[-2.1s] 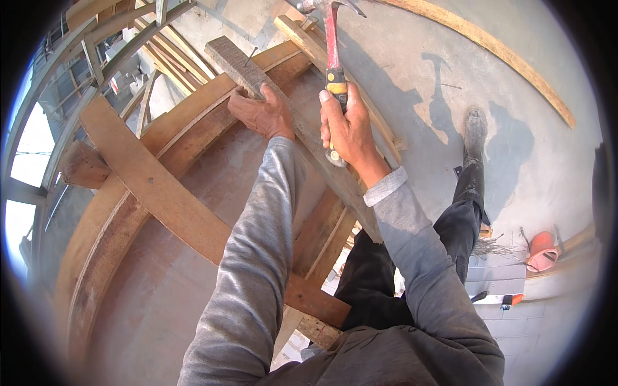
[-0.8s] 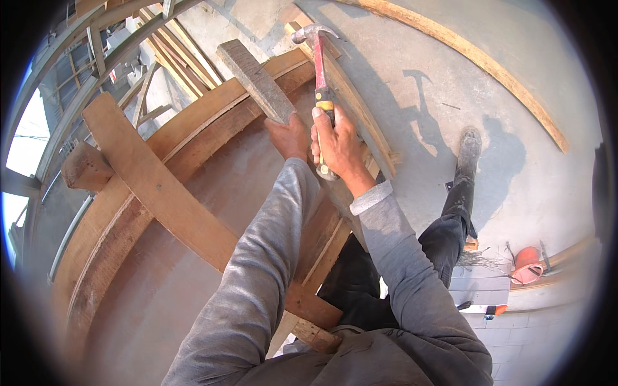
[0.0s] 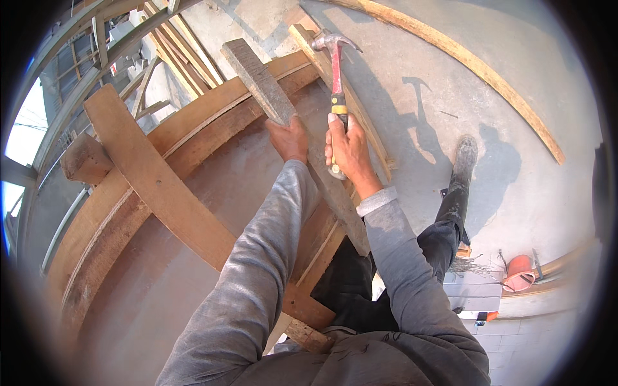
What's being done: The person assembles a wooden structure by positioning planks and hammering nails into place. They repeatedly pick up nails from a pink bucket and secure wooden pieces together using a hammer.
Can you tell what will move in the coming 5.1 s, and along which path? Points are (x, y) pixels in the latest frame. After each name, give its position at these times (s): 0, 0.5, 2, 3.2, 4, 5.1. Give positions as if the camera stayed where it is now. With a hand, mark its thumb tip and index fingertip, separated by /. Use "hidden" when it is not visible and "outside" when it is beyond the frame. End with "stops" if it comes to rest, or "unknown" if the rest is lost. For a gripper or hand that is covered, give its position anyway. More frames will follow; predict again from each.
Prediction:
red and yellow claw hammer: (338, 95) (404, 62) (289, 108) (407, 101) (434, 96) outside
weathered gray wooden plank: (307, 140) (304, 127) (297, 127) (309, 134) (284, 157) (266, 332)
thin metal nail: (449, 114) (449, 114) (449, 114) (449, 114) hidden (463, 347)
left hand: (293, 114)/(280, 118) (277, 103)/(283, 103) (266, 113)/(284, 107) (271, 118)/(289, 111) (285, 108)/(289, 106) outside
right hand: (330, 117)/(332, 122) (392, 77)/(374, 85) (288, 134)/(292, 147) (337, 106)/(327, 116) (452, 113)/(451, 105) outside

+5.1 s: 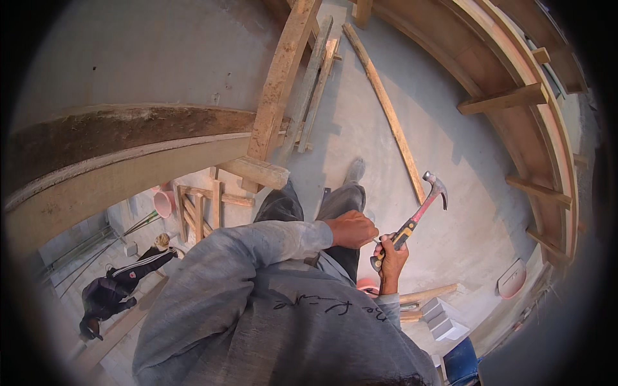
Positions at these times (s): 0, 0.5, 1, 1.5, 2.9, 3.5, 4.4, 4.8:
red and yellow claw hammer: (413, 220) (301, 276) (171, 252) (125, 209) (142, 136) (128, 129) (122, 121) (119, 112)
weathered gray-brown wooden batten: hidden (215, 138) (215, 138) (215, 138) (207, 130) (203, 94) (156, 110) (126, 113)
thin metal nail: (376, 240) (229, 256) (241, 283) (197, 276) hidden hidden hidden hidden
left hand: (368, 239)/(363, 236) (226, 266)/(228, 263) (226, 292)/(228, 290) (178, 277)/(182, 278) (203, 154)/(198, 152) (181, 120)/(186, 119) (139, 128)/(146, 130) (120, 123)/(122, 129)
right hand: (383, 238)/(388, 239) (313, 292)/(315, 288) (183, 266)/(186, 264) (132, 218)/(132, 212) (147, 132)/(151, 128) (135, 130)/(139, 130) (124, 126)/(125, 123) (118, 120)/(120, 113)

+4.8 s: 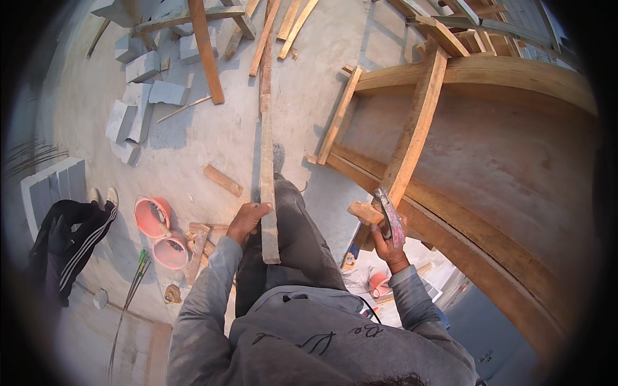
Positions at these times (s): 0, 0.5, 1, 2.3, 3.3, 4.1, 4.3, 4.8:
red and yellow claw hammer: (389, 220) (394, 203) (401, 183) (425, 138) (403, 17) hidden hidden hidden
weathered gray-brown wooden batten: (267, 179) (277, 69) outside outside outside outside outside outside
left hand: (269, 206)/(270, 216) (271, 99)/(269, 112) outside/(265, 7) outside outside outside outside outside
right hand: (372, 228)/(377, 217) (381, 213)/(386, 198) (393, 207)/(397, 197) (426, 145)/(427, 147) (404, 11)/(394, 9) unknown

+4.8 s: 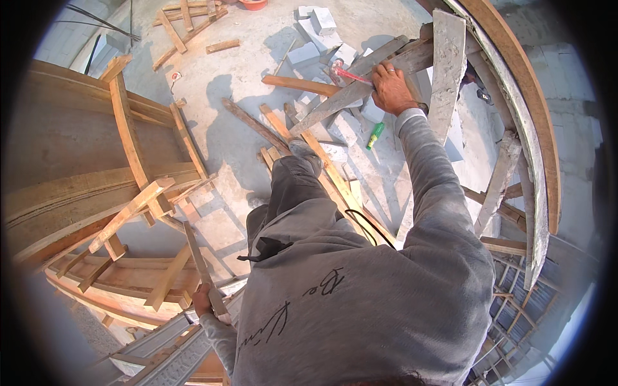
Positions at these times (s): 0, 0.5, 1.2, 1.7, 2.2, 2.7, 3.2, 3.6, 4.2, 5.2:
red and yellow claw hammer: (362, 80) (402, 158) (432, 152) (419, 162) (415, 160) (416, 170) (390, 175) (351, 138) (213, 106) (190, 109)
weathered gray-brown wooden batten: (202, 265) (213, 225) (204, 227) (200, 241) (198, 247) (197, 235) (206, 227) (202, 215) (200, 102) (177, 104)
left hand: (205, 284)/(212, 288) (207, 255)/(208, 261) (200, 247)/(200, 255) (196, 248)/(200, 255) (194, 254)/(191, 259) (196, 244)/(198, 251) (203, 239)/(203, 244) (199, 228)/(201, 232) (195, 124)/(198, 120) (180, 98)/(173, 104)
right hand: (378, 92)/(376, 79) (395, 171)/(404, 171) (431, 161)/(439, 168) (417, 174)/(427, 178) (414, 174)/(426, 179) (411, 177)/(418, 184) (392, 185)/(405, 186) (343, 150)/(356, 156) (207, 97)/(207, 108) (179, 121)/(188, 119)

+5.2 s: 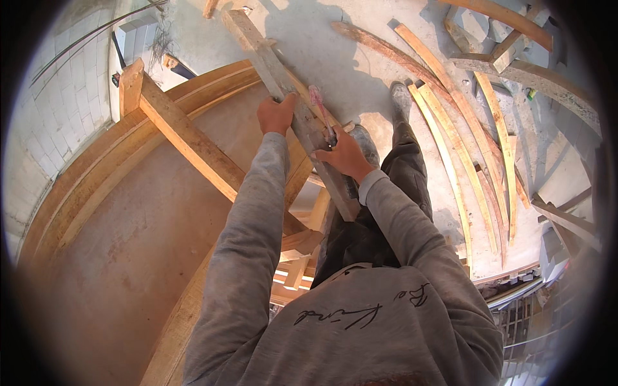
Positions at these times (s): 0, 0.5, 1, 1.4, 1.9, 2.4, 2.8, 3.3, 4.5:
red and yellow claw hammer: (325, 118) (320, 131) (348, 130) (321, 124) (322, 128) (322, 124) (319, 125) (322, 126) (399, 159)
weathered gray-brown wooden batten: (295, 111) (271, 103) (284, 112) (284, 106) (289, 108) (299, 104) (275, 96) (282, 100) (297, 109)
left hand: (293, 96)/(282, 103) (268, 95)/(263, 103) (270, 95)/(266, 103) (274, 94)/(270, 100) (275, 94)/(266, 100) (312, 98)/(310, 103) (312, 108)/(306, 109) (312, 107)/(311, 109) (320, 115)/(316, 115)
right hand: (316, 155)/(327, 134) (313, 152)/(321, 143) (336, 136)/(342, 133) (315, 142)/(322, 131) (316, 141)/(323, 133) (317, 136)/(322, 128) (313, 139)/(318, 130) (313, 136)/(320, 129) (384, 164)/(391, 158)

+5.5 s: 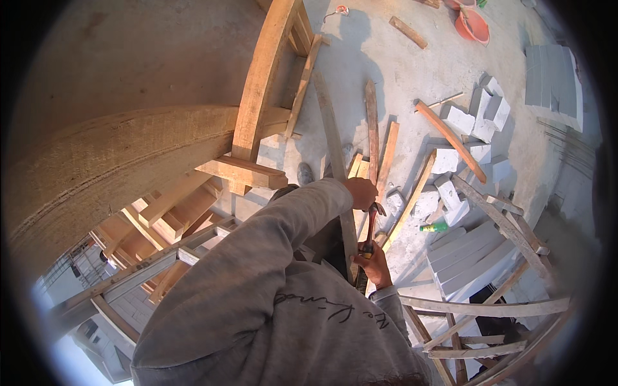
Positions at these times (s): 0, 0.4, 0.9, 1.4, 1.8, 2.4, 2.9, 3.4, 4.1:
red and yellow claw hammer: (369, 239) (360, 290) (332, 261) (319, 221) (309, 192) (313, 152) (323, 150) (358, 197) (321, 145)
weathered gray-brown wooden batten: (338, 174) (330, 242) (285, 229) (253, 193) (249, 163) (275, 156) (294, 152) (301, 182) (294, 146)
left hand: (370, 203)/(366, 200) (302, 244)/(303, 247) (275, 217)/(283, 221) (227, 182)/(241, 175) (230, 149)/(241, 152) (230, 140)/(241, 143) (231, 129)/(241, 133) (279, 169)/(283, 175) (240, 127)/(244, 124)
right hand: (352, 258)/(359, 249) (348, 308)/(359, 301) (336, 277)/(339, 267) (324, 239)/(323, 227) (307, 202)/(308, 192) (309, 176)/(313, 167) (321, 165)/(323, 155) (357, 212)/(360, 203) (325, 160)/(326, 150)

